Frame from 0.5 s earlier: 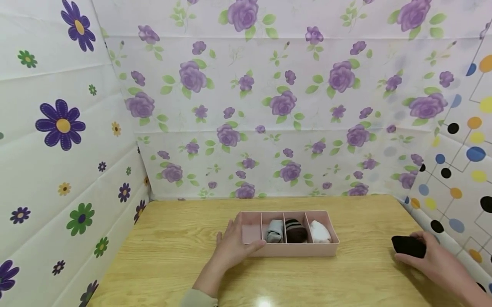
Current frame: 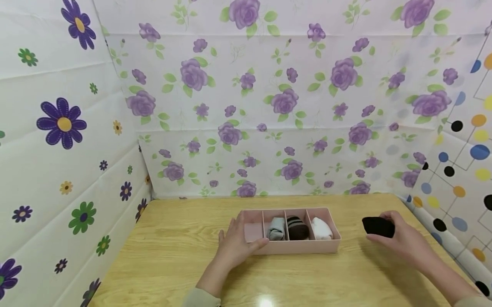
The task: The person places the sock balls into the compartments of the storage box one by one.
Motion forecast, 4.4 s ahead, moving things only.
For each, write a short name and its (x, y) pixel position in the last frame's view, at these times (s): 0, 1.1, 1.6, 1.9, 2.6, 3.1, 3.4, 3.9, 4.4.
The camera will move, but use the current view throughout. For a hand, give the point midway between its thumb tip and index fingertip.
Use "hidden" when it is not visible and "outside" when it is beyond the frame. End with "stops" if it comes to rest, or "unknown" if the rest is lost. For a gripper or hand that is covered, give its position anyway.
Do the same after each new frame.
black sock ball: (379, 227) (320, 211) (303, 209) (294, 209) (276, 211) (266, 216) (263, 218) (261, 220) hidden
right hand: (367, 223) (310, 209) (293, 208) (285, 208) (269, 211) (259, 214) (255, 215) (255, 218) unknown

